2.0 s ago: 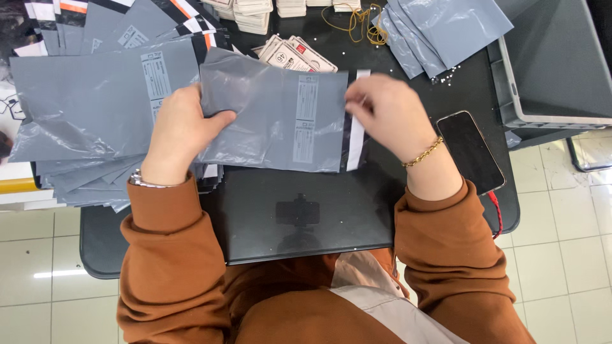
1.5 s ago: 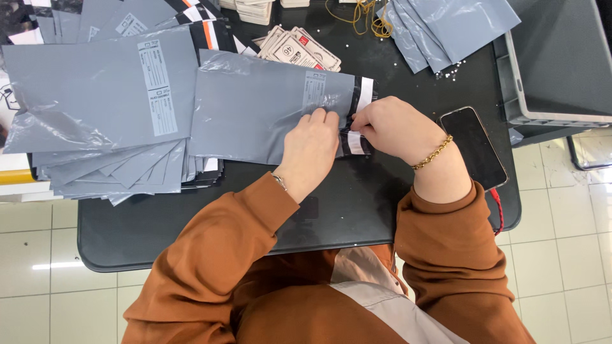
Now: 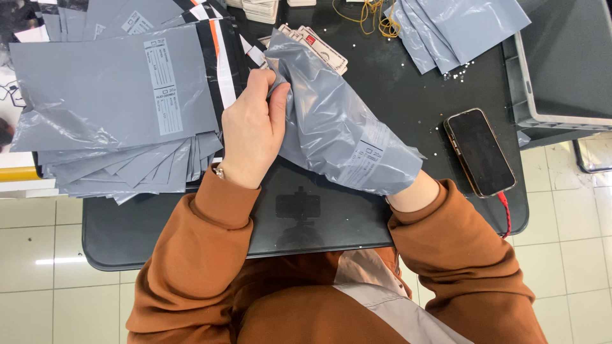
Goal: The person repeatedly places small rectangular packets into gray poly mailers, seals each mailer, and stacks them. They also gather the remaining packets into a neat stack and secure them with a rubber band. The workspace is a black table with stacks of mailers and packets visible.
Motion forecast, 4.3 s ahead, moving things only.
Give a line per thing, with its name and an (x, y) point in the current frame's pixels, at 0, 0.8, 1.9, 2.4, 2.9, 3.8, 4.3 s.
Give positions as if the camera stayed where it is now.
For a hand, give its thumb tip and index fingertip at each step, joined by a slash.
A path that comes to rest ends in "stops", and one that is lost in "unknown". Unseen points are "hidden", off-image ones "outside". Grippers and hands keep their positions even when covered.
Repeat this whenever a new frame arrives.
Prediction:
gray poly mailer: (335, 124) (117, 73) (125, 80) stops
gray poly mailer: (476, 21) (476, 21) (476, 21) (470, 11) (473, 13) (304, 92) (263, 125)
left hand: (285, 83)/(273, 84) (15, 86)/outside (204, 91)/(138, 51) (209, 93)/(139, 50) (209, 92)/(142, 50) (263, 90)/(258, 66) (322, 134)/(308, 128)
right hand: (319, 115)/(307, 80) (329, 51)/(327, 30) (461, 51)/(462, 54) (458, 52)/(471, 50) (467, 48)/(468, 47) (361, 105)/(374, 69) (355, 144)/(349, 138)

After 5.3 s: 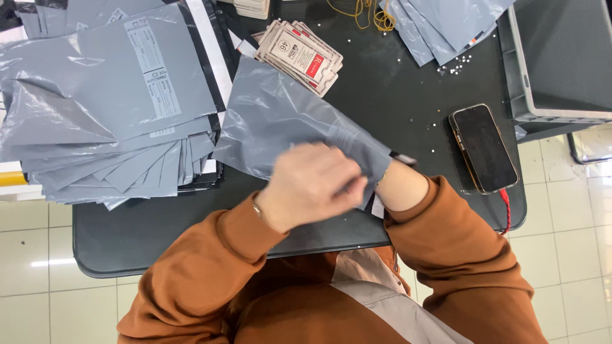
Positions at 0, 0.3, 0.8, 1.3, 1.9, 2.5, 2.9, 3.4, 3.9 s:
gray poly mailer: (301, 134) (320, 113) (329, 119) (127, 56) (94, 72) (101, 84) stops
gray poly mailer: (469, 15) (469, 15) (469, 15) (469, 15) outside outside (374, 51) (271, 89) (266, 113)
small bunch of red and white packets: hidden hidden hidden (340, 29) (305, 54) stops
left hand: (357, 169)/(345, 165) (260, 63)/(246, 65) (264, 69)/(252, 93) (14, 52)/(22, 72) (204, 86)/(144, 38) (210, 94)/(141, 41) (325, 138)/(305, 60) (209, 63)/(192, 38) (334, 149)/(320, 133)
right hand: (306, 137)/(294, 126) (308, 112)/(298, 98) (303, 110)/(297, 97) (367, 39)/(369, 17) (431, 25)/outside (472, 16)/(479, 17) (386, 88)/(387, 88) (375, 83)/(376, 81) (355, 142)/(347, 140)

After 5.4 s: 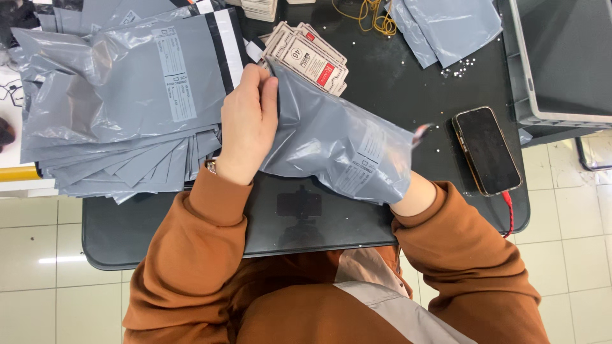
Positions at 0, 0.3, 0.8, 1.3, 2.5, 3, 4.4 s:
gray poly mailer: (337, 139) (347, 142) (123, 79) (123, 85) stops
gray poly mailer: (459, 24) (459, 24) (459, 24) (459, 24) (445, 13) (450, 34) (260, 125)
small bunch of red and white packets: hidden hidden (319, 40) (310, 67) stops
left hand: (273, 82)/(267, 86) (279, 74)/(273, 75) (18, 64)/(1, 61) (41, 70)/(19, 64) (187, 58)/(180, 37) (310, 101)/(277, 37) (316, 137)/(310, 136)
right hand: (325, 140)/(307, 121) (329, 131)/(313, 109) (337, 41)/(331, 7) (433, 32)/(446, 23) (434, 45)/(442, 43) (515, 9)/(510, 11) (359, 164)/(346, 155)

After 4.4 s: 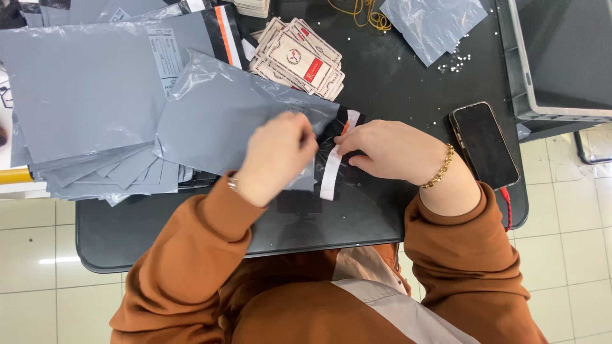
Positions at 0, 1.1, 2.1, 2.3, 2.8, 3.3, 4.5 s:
gray poly mailer: (251, 124) (305, 130) (120, 77) (125, 79) (110, 83) stops
gray poly mailer: (432, 24) (432, 24) (432, 24) (432, 24) (428, 5) (353, 79) (300, 122)
left hand: (311, 135)/(305, 135) (255, 75)/(241, 88) (154, 60)/(107, 21) (202, 70)/(143, 30) (201, 62)/(155, 17) (335, 113)/(320, 61) (249, 138)/(251, 126)
right hand: (354, 162)/(342, 153) (297, 136)/(285, 124) (332, 97)/(334, 74) (358, 75)/(361, 54) (456, 19)/(454, 12) (321, 111)/(315, 87) (397, 60)/(413, 39)

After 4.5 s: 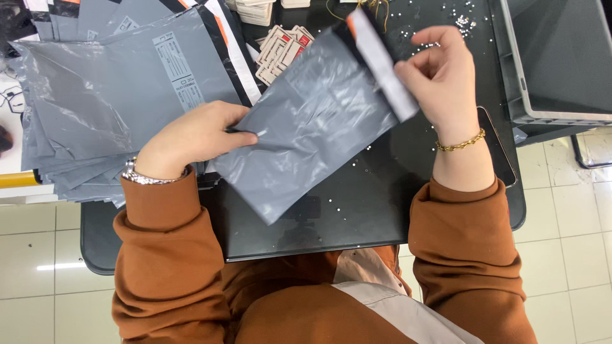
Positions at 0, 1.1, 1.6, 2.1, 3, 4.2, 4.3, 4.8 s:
gray poly mailer: (311, 119) (286, 134) (332, 97) (342, 109) (343, 101) (145, 75) stops
stack of red and white packets: (284, 53) (284, 53) (284, 53) (284, 53) (284, 53) (306, 94) (307, 94) (304, 84)
small bunch of red and white packets: hidden hidden hidden hidden hidden (278, 186) (283, 188) (308, 179)
left hand: (254, 139)/(255, 127) (346, 140)/(355, 124) (255, 66)/(219, 31) (277, 87)/(264, 72) (265, 63)/(257, 53) (274, 153)/(268, 120) (273, 201)/(284, 154) (296, 194)/(295, 159)
right hand: (399, 64)/(414, 43) (349, 130)/(336, 126) (361, 109)/(342, 94) (338, 106)/(331, 78) (366, 89)/(341, 73) (312, 159)/(345, 85) (315, 160)/(345, 86) (321, 122)/(327, 90)

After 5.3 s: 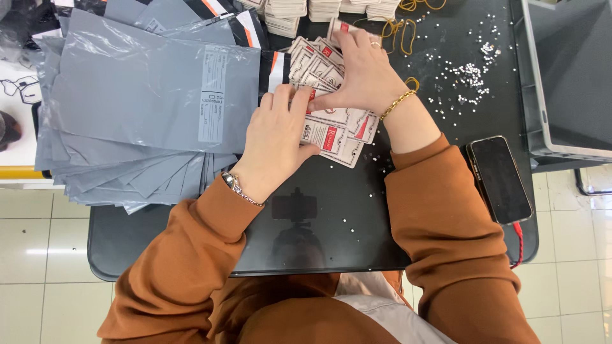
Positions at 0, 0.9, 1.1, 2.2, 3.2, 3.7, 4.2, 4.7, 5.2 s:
gray poly mailer: (167, 88) (167, 88) (167, 88) (167, 88) (167, 88) (167, 88) (189, 102) (165, 101) (165, 101)
stack of red and white packets: (330, 103) (326, 104) (324, 104) (329, 120) (326, 123) (329, 134) (328, 133) (308, 118) (245, 105)
left hand: (315, 149)/(309, 90) (321, 144)/(303, 84) (320, 144)/(294, 75) (347, 141)/(330, 85) (338, 142)/(308, 82) (331, 153)/(322, 108) (275, 131)/(231, 86) (317, 114)/(307, 81) (220, 78)/(251, 80)
right hand: (312, 108)/(339, 32) (319, 121)/(326, 75) (321, 120)/(332, 77) (337, 143)/(339, 111) (327, 143)/(339, 114) (331, 138)/(323, 103) (336, 148)/(334, 120) (323, 117)/(315, 99) (306, 71)/(301, 49)

